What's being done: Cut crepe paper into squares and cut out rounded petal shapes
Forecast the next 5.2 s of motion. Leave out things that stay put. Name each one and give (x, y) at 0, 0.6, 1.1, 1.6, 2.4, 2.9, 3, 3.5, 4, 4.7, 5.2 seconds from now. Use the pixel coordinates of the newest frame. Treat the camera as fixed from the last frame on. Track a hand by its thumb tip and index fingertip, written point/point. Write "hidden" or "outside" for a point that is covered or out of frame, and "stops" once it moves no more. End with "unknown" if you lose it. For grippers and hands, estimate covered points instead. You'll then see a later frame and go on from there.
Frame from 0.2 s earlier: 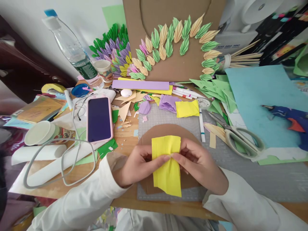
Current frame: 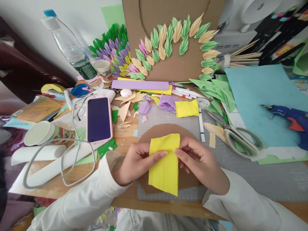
folded yellow crepe paper: (164, 164) (161, 154) (167, 158) (171, 166) (169, 167) (169, 164) (169, 163) (169, 158) (165, 152) (171, 163) (171, 171)
left hand: (166, 154)/(166, 161) (163, 152)/(158, 162) (165, 154)/(165, 163) (160, 151)/(163, 149) (160, 150)/(163, 157) (158, 151)/(156, 168) (158, 152)/(157, 167) (175, 162)/(177, 173) (172, 158)/(174, 165) (174, 161)/(174, 174) (168, 156)/(167, 173)
right hand: (175, 149)/(179, 156) (170, 157)/(174, 153) (173, 152)/(175, 153) (179, 151)/(174, 152) (182, 156)/(175, 172) (183, 156)/(178, 174) (183, 157)/(177, 175) (183, 156)/(179, 175) (170, 156)/(170, 148) (172, 147)/(175, 157) (178, 154)/(177, 162)

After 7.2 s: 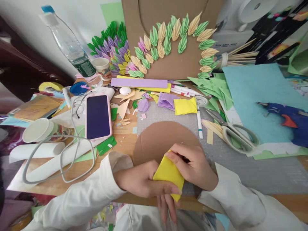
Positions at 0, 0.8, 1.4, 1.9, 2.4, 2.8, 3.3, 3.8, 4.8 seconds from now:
folded yellow crepe paper: (169, 175) (171, 174) (160, 153) (162, 145) (164, 147) (164, 146) (162, 142) (167, 150) (173, 153)
left hand: (181, 188)/(183, 215) (175, 174)/(172, 210) (164, 146)/(164, 164) (161, 144)/(154, 166) (164, 143)/(157, 168) (164, 144)/(158, 168) (163, 141)/(163, 163) (168, 150)/(166, 169) (161, 156)/(167, 132)
right hand: (167, 152)/(175, 166) (172, 152)/(178, 166) (165, 153)/(167, 164) (174, 150)/(174, 164) (168, 165)/(165, 160) (168, 165)/(167, 156) (163, 155)/(166, 149) (173, 145)/(171, 145) (173, 142)/(173, 141)

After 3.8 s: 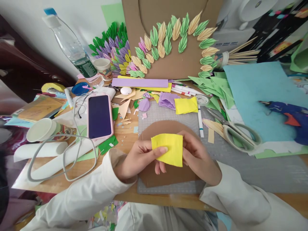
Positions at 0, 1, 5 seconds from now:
folded yellow crepe paper: (168, 149) (174, 152) (170, 178)
left hand: (169, 148)/(167, 168) (162, 154)/(168, 130) (165, 184)/(166, 153)

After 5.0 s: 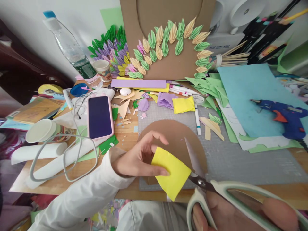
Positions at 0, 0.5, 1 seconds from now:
folded yellow crepe paper: (171, 172) (167, 172) (164, 168)
left hand: (166, 178)/(166, 149) (164, 182)/(168, 174) (170, 174)/(174, 173)

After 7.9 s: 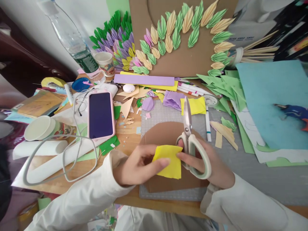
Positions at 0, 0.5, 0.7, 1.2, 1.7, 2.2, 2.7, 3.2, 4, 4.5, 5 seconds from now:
folded yellow crepe paper: (168, 161) (175, 179) (174, 177) (177, 181) (171, 187) (173, 179) (173, 180) (169, 144) (150, 140) (142, 134) (142, 135)
scissors with white and green handles: (190, 141) (190, 143) (190, 144) (190, 145) (189, 148) (193, 145) (189, 146) (191, 146) (196, 147) (198, 174) (198, 171)
left hand: (170, 161)/(175, 165) (164, 171)/(175, 172) (163, 174)/(170, 171) (167, 173)/(169, 174) (165, 185)/(157, 178) (164, 172)/(159, 172) (173, 168)/(172, 176) (159, 146)/(168, 156) (152, 137)/(151, 158) (142, 131)/(146, 154) (142, 130)/(145, 152)

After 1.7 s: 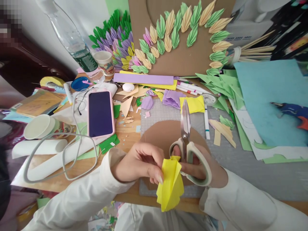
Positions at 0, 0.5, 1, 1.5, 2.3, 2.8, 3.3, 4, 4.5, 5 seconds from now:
folded yellow crepe paper: (170, 183) (173, 176) (173, 176) (169, 142) (150, 138) (142, 132) (142, 133) (151, 141) (156, 148) (154, 146)
scissors with white and green handles: (188, 145) (192, 142) (188, 143) (190, 143) (195, 144) (197, 170) (197, 167) (197, 164) (198, 166) (197, 166)
left hand: (164, 180)/(157, 175) (164, 168)/(159, 168) (172, 164)/(171, 173) (159, 144)/(168, 153) (151, 135)/(150, 156) (142, 129)/(145, 151) (142, 128)/(145, 149) (153, 135)/(158, 154) (153, 143)/(166, 153) (153, 141)/(163, 144)
right hand: (176, 175)/(177, 160) (180, 162)/(180, 154) (175, 163)/(179, 155) unknown

